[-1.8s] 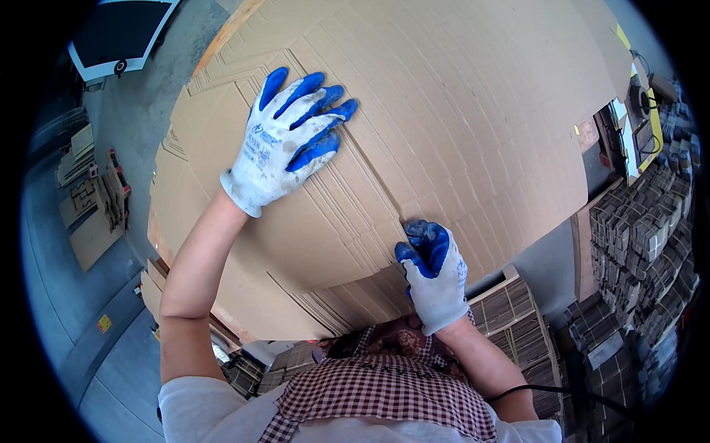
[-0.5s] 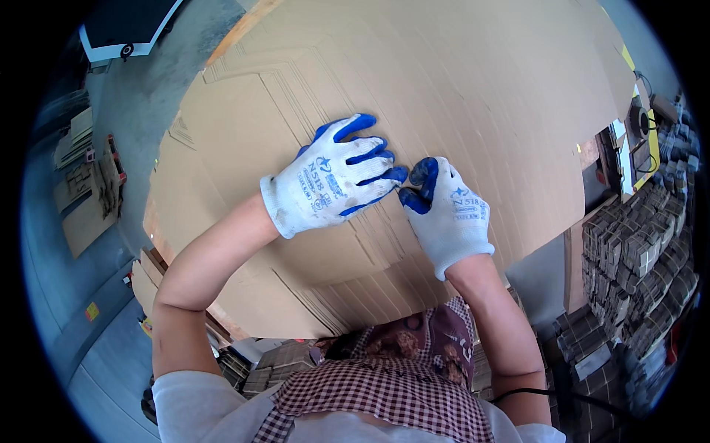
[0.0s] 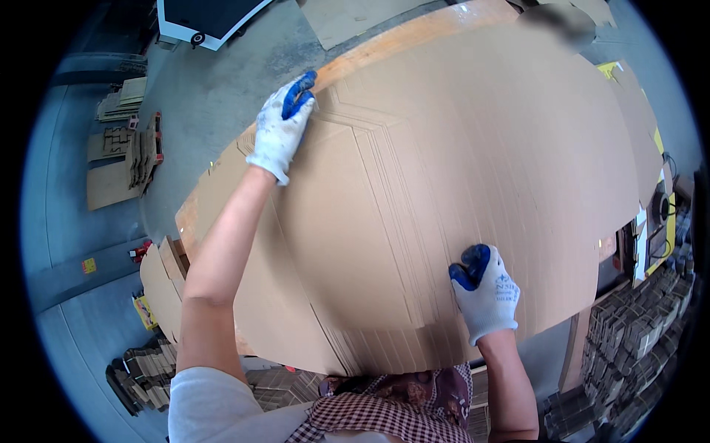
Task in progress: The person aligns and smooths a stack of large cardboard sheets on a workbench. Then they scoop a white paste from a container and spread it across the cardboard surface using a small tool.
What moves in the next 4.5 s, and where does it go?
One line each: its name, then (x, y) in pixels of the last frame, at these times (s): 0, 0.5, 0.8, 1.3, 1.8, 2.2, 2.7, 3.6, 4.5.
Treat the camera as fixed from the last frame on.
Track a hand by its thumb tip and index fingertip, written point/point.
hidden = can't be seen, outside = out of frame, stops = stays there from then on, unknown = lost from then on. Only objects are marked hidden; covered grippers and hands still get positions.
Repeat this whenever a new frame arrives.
left hand: (317, 102)/(316, 81) (319, 90)/(325, 74) (320, 91)/(325, 75) (315, 75)/(324, 67) (333, 73)/(332, 75) (332, 68)/(332, 72) (435, 273)/(436, 260) (433, 270)/(434, 256) (416, 262)/(431, 251)

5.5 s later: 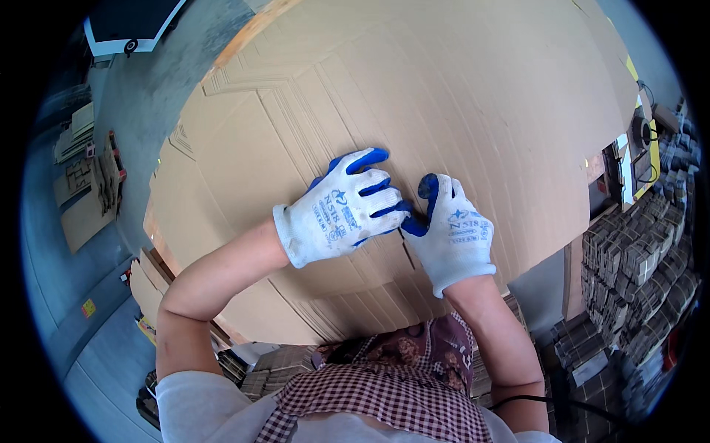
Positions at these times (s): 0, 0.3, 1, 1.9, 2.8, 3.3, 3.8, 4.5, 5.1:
left hand: (376, 219)/(394, 217) (369, 215)/(392, 214) (290, 203)/(293, 176) (340, 228)/(357, 216) (318, 223)/(338, 207) (321, 230)/(338, 223) (328, 244)/(348, 238) (337, 245)/(357, 238) (316, 220)/(331, 198)
right hand: (406, 213)/(426, 187) (407, 212)/(429, 186) (408, 221)/(426, 197) (377, 223)/(392, 199) (359, 232)/(378, 209) stops

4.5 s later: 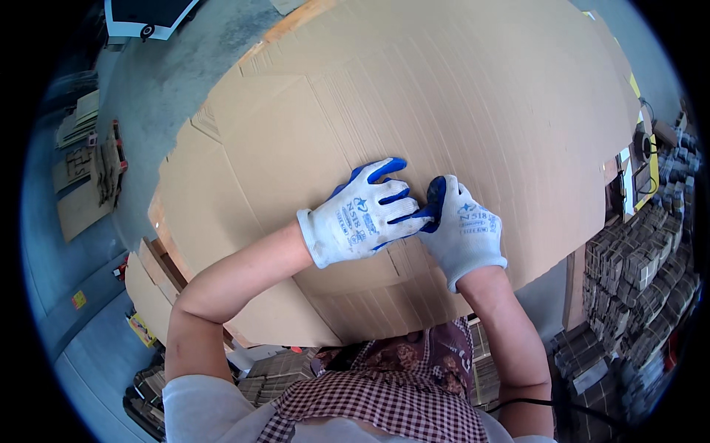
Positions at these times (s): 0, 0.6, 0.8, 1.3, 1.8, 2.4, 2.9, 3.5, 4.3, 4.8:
left hand: (397, 230)/(420, 222) (383, 200)/(406, 177) (365, 138)/(378, 103) (364, 89)/(366, 51) (366, 82)/(363, 43) (363, 80)/(359, 42) (325, 85)/(321, 56) (332, 96)/(330, 67) stops
right hand: (420, 214)/(439, 193) (423, 212)/(437, 194) (460, 234)/(467, 223) (430, 278)/(420, 282) (447, 268)/(434, 273) (462, 255)/(451, 265) (456, 269)/(460, 239) (425, 292)/(449, 246) (432, 276)/(453, 236) (426, 262)/(448, 231)

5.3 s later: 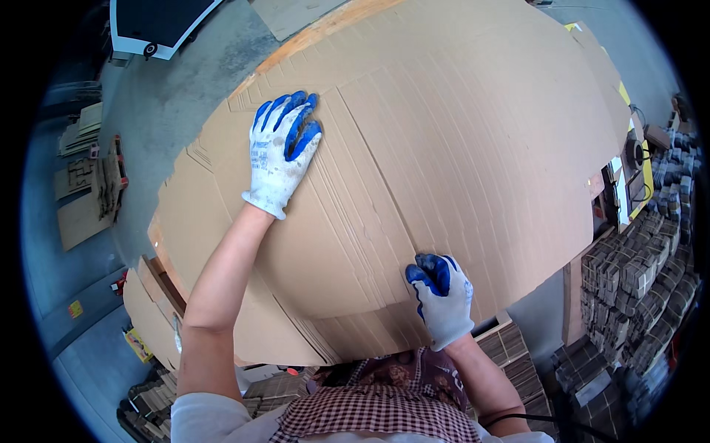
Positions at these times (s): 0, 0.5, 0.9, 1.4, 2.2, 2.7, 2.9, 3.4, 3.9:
stack of large brown cardboard sheets: (297, 219) (297, 221) (293, 225) (292, 224) (285, 225) (280, 226) (280, 223) (277, 225) (275, 230)
left hand: (317, 130)/(313, 102) (320, 133)/(318, 106) (321, 133)/(317, 105) (332, 234)/(340, 201) (350, 271)/(360, 235) (351, 278)/(363, 233) (352, 275)/(364, 231) (347, 275)/(359, 230) (322, 257)/(328, 224)
right hand: (411, 273)/(418, 261) (414, 275)/(422, 262) (399, 293)/(407, 270) (375, 240)/(391, 231) (372, 238)/(391, 220) (372, 237)/(389, 222) (373, 238)/(390, 222) (373, 238)/(391, 221) (346, 242)/(365, 234)

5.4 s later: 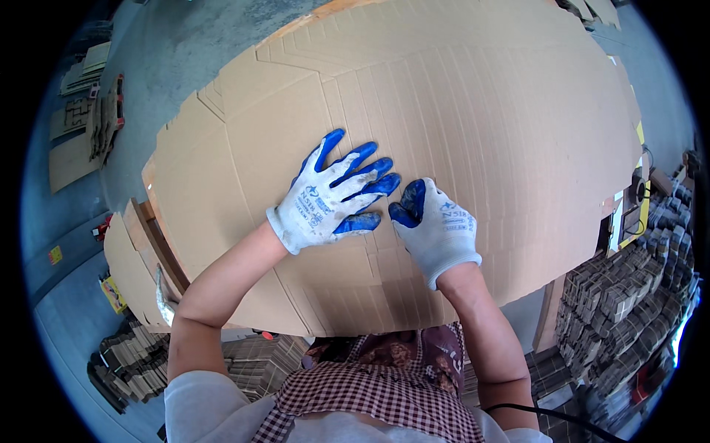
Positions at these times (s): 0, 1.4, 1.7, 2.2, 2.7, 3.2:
left hand: (380, 221)/(399, 179) (327, 208)/(315, 154) (326, 208)/(315, 155) (336, 206)/(333, 156) stops
right hand: (396, 206)/(414, 199) (368, 225)/(373, 199) (367, 225)/(372, 198) (382, 304)/(391, 280) (371, 318)/(381, 283) (362, 295)/(376, 276)

